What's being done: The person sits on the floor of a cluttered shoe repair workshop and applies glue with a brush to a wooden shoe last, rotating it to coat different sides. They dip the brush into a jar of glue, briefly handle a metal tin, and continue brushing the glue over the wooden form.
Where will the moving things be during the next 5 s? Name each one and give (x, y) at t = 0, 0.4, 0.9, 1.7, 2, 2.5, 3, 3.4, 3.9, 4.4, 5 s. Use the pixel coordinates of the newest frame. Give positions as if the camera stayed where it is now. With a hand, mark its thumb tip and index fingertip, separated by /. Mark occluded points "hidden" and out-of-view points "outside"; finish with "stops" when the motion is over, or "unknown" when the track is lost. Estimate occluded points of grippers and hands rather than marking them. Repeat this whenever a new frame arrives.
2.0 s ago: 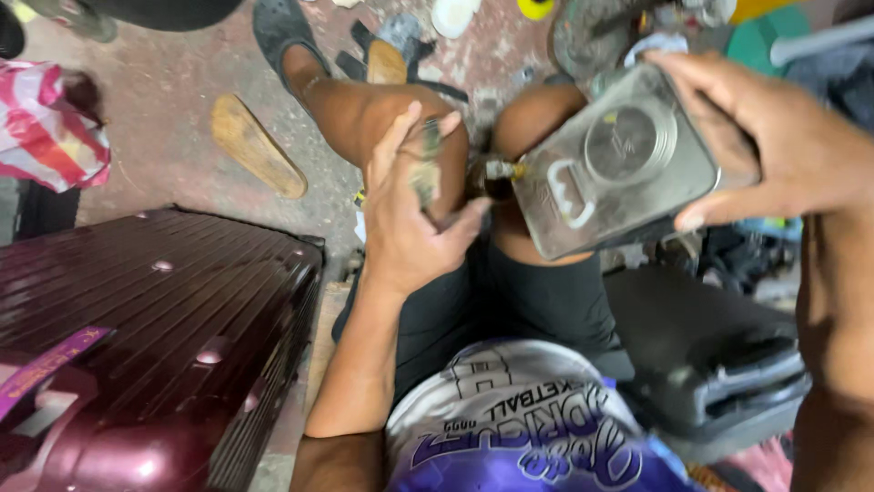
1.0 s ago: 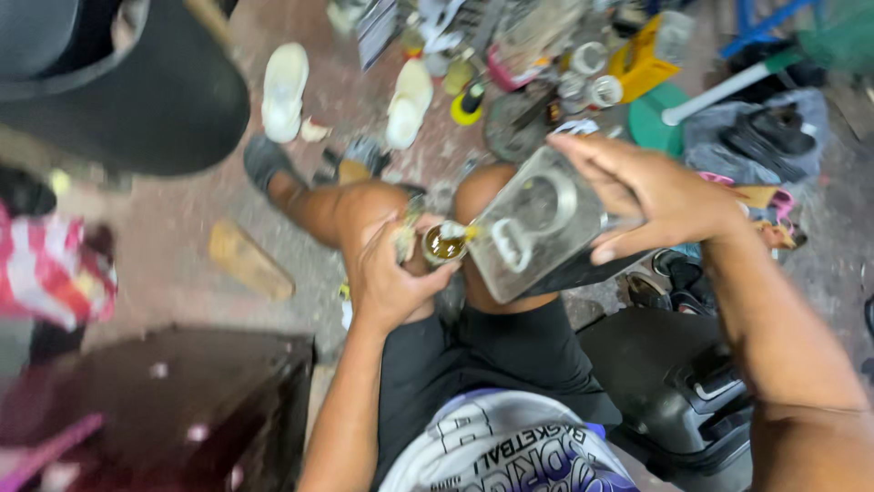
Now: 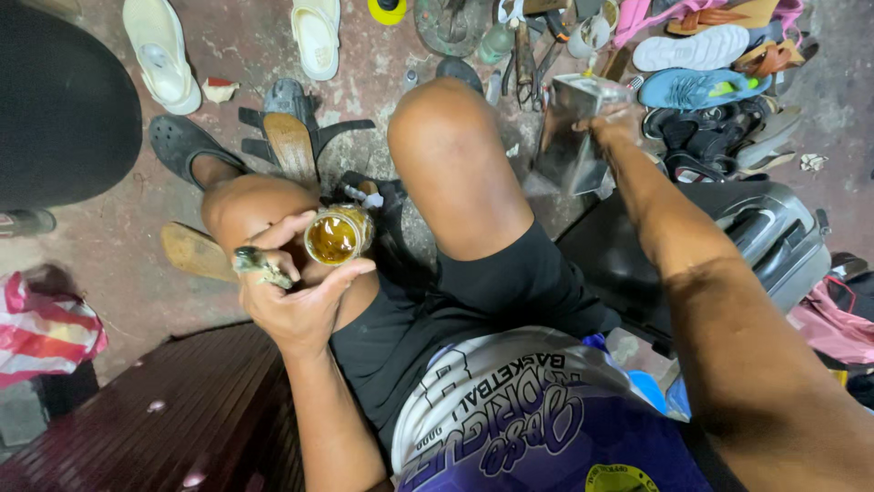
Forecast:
rectangular metal tin: (576, 130) (598, 134) (589, 141) stops
small glass glue jar: (336, 235) (348, 217) (375, 211) (375, 195) stops
glue-crusted brush: (266, 268) (304, 241) (359, 217) (276, 229) (229, 252) (241, 197) (252, 208) (253, 213) (251, 214) (222, 229) (314, 198)
tan sole-shaped shoe form: (199, 253) (199, 253) (199, 253) (199, 253) (199, 253) (199, 253) (199, 253) (199, 253) (186, 241) (162, 229) (152, 206)
left hand: (377, 259)/(303, 237) (385, 237)/(319, 214) (402, 239)/(346, 211) (211, 377)/(207, 268) (202, 280)/(219, 255) (203, 280)/(219, 268) (187, 265)/(206, 265) (203, 245)/(200, 284) (162, 264)/(169, 253) (137, 256)/(134, 256) (145, 317)/(131, 301)
right hand: (567, 115)/(617, 91) (582, 141)/(635, 122) (517, 168)/(515, 165) (317, 270)/(318, 264) (281, 291)/(280, 287) (279, 247)/(281, 246) (283, 253)/(281, 247) (276, 255)/(278, 250) (277, 259)/(279, 251) (267, 265)/(257, 249) (352, 243)/(342, 226)

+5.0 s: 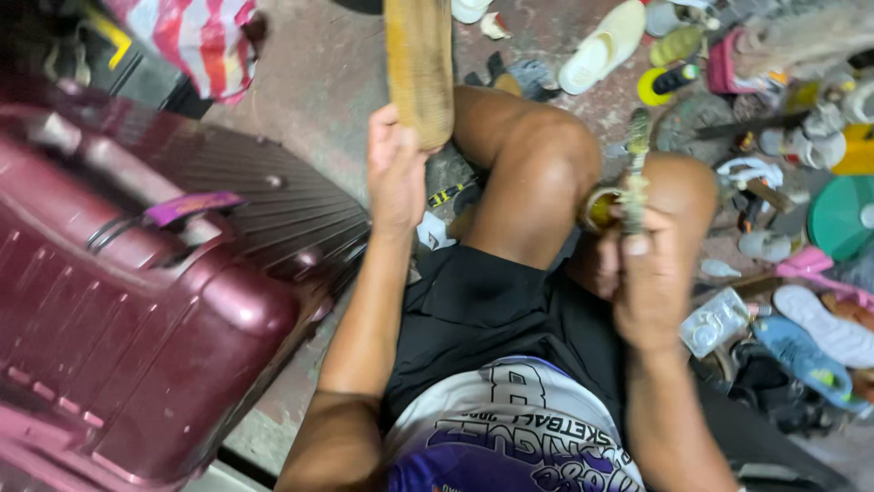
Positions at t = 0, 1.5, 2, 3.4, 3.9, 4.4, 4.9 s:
glue-crusted brush: (635, 178) (638, 273) hidden (601, 269) (608, 228) (605, 229) (576, 251)
tan sole-shaped shoe form: (419, 61) (496, 71) (548, 76) (562, 97) (566, 99) (576, 101) (574, 100)
left hand: (406, 132)/(402, 111) (456, 150)/(493, 127) (497, 165)/(525, 149) (495, 167)/(524, 140) (508, 182)/(527, 173) (514, 190)/(531, 181) (515, 182)/(532, 174)
right hand: (632, 233)/(616, 213) (692, 297)/(665, 281) outside (646, 305)/(647, 263) (647, 271)/(649, 232) (643, 276)/(643, 237) (631, 274)/(627, 243)

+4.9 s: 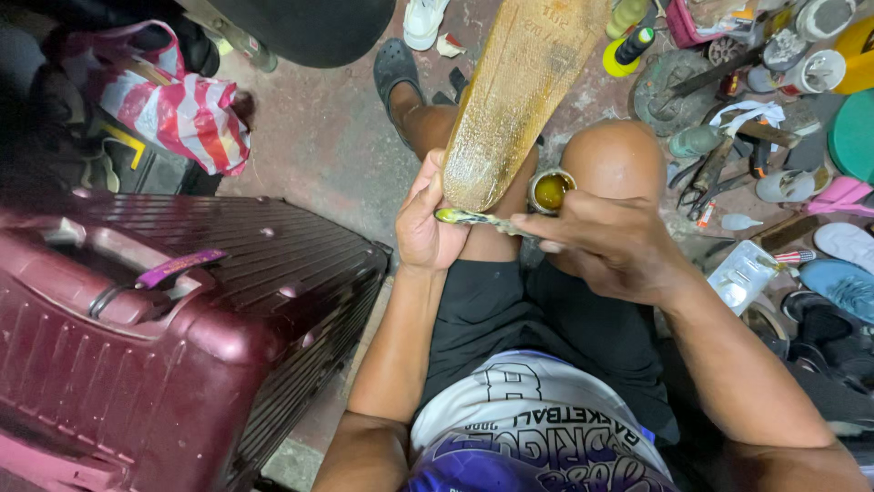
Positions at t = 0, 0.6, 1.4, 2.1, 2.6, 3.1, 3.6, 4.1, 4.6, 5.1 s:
glue-crusted brush: (492, 223) (527, 164) (511, 189) (554, 136) (578, 192) (617, 198) (551, 184) (479, 170) (434, 195) (440, 194)
tan sole-shaped shoe form: (519, 89) (494, 90) (488, 95) (467, 161) (433, 218) (431, 215) (448, 194) (441, 191) stops
left hand: (432, 175)/(449, 164) (419, 169)/(433, 159) (418, 178)/(434, 165) (380, 248)/(402, 231) (351, 296)/(377, 265) (349, 284)/(373, 264) (362, 268)/(379, 258) (351, 259)/(368, 257) (349, 254)/(366, 250) (349, 250)/(366, 248)
right hand: (553, 233)/(528, 204) (563, 220)/(548, 183) (545, 229)/(533, 198) (574, 175)/(569, 142) (598, 203)/(624, 210) (659, 192)/(643, 191) (795, 181)/(767, 155) (511, 218)/(497, 180) (473, 233)/(453, 197) (481, 225)/(466, 191)

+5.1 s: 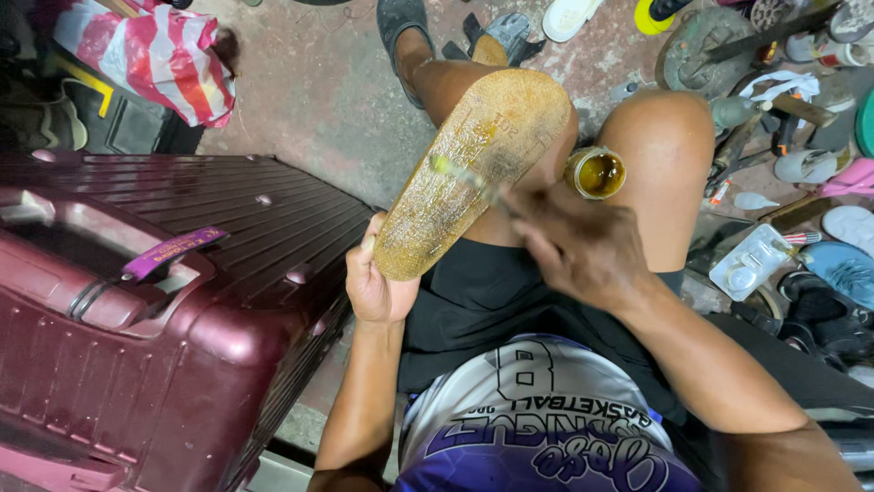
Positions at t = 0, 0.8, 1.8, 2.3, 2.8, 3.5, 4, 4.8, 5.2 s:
glue-crusted brush: (481, 186) (489, 158) (521, 200) (496, 233) (507, 223) (573, 219) (619, 189) (761, 235) (717, 149)
left hand: (367, 238)/(385, 235) (366, 233)/(387, 232) (364, 229)/(391, 209) (363, 226)/(388, 212) (360, 220)/(387, 204) (356, 221)/(384, 201) (359, 231)/(385, 213) (358, 222)/(384, 203) (364, 215)/(390, 199)
right hand: (524, 223)/(513, 185) (517, 205)/(506, 170) (548, 242)/(543, 209) (536, 266)/(520, 236) (546, 262)/(533, 230) (606, 258)/(596, 234) (644, 219)/(653, 208) (808, 228)/(751, 212) (745, 222)/(735, 177)

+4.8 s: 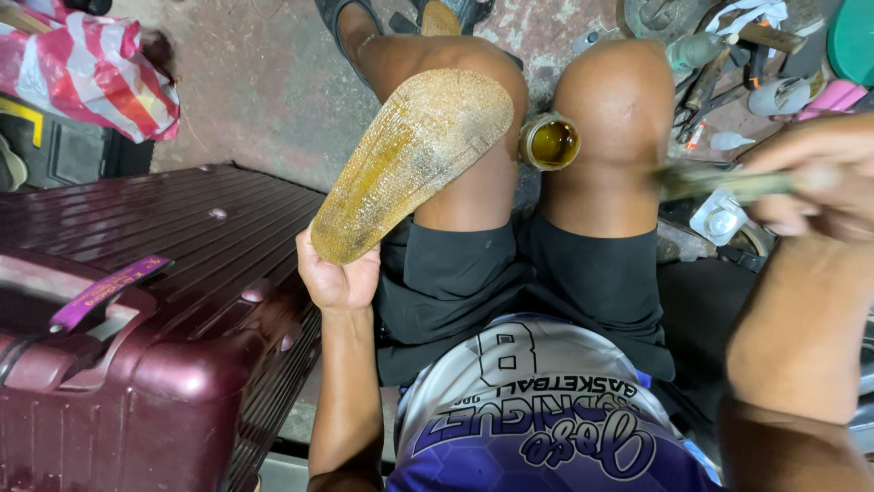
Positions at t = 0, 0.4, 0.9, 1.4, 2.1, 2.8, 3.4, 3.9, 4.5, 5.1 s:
glue-crusted brush: (724, 182) (663, 95) (530, 115) (516, 141) (534, 147) (546, 108) (568, 147) (538, 77) (438, 148) (496, 165)
tan sole-shaped shoe form: (411, 160) (418, 153) (414, 151) stops
left hand: (311, 221)/(335, 197) (317, 214)/(340, 193) (309, 211)/(335, 191) (314, 205)/(338, 185) (310, 200)/(335, 181) (306, 193)/(331, 175) (305, 194)/(331, 177) (304, 195)/(328, 175) (302, 198)/(328, 177) (301, 201)/(325, 183)
right hand: (771, 168)/(711, 158) (700, 172)/(684, 123) (561, 175)/(548, 142) (559, 190)/(543, 159) (577, 196)/(562, 169) (578, 160)/(568, 133) (601, 189)/(586, 156) (575, 126)/(564, 89) (496, 189)/(471, 151) (532, 205)/(514, 173)

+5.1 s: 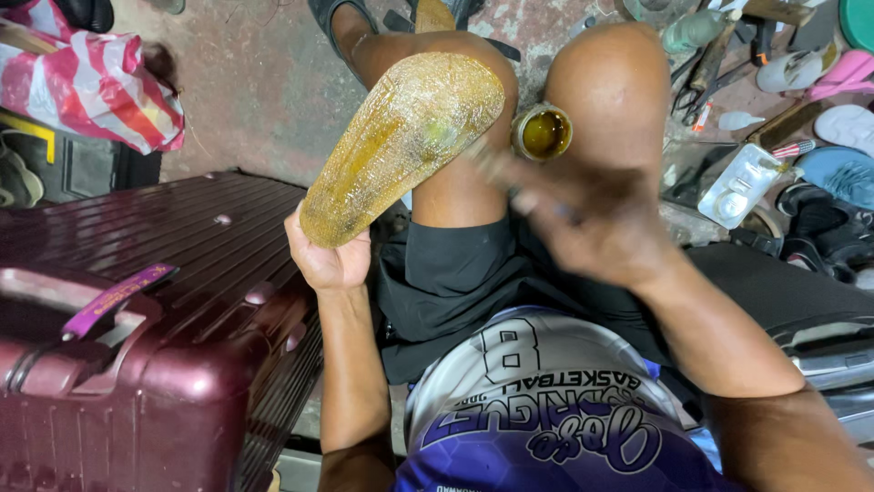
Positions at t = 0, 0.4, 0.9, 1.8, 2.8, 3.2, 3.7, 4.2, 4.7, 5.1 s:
glue-crusted brush: (481, 159) (468, 203) (488, 90) (545, 131) (588, 154) (493, 124) (487, 171) (521, 117) (461, 91) (398, 125)
tan sole-shaped shoe form: (403, 145) (403, 144) (399, 143) (395, 162) (401, 161) (400, 155) stops
left hand: (298, 204)/(320, 184) (299, 204)/(321, 183) (295, 203)/(316, 191) (289, 217)/(307, 223) (291, 212)/(311, 216) (291, 207)/(310, 210) (291, 206)/(311, 206) (296, 203)/(316, 193) (287, 203)/(308, 212) (289, 201)/(309, 211)
right hand: (519, 197)/(499, 165) (512, 230)/(491, 198) (515, 148)/(503, 110) (565, 157)/(570, 143) (625, 196)/(621, 160) (518, 175)/(505, 144) (504, 211)/(490, 179) (555, 164)/(546, 124) (493, 154)/(479, 107) (443, 172)/(423, 127)

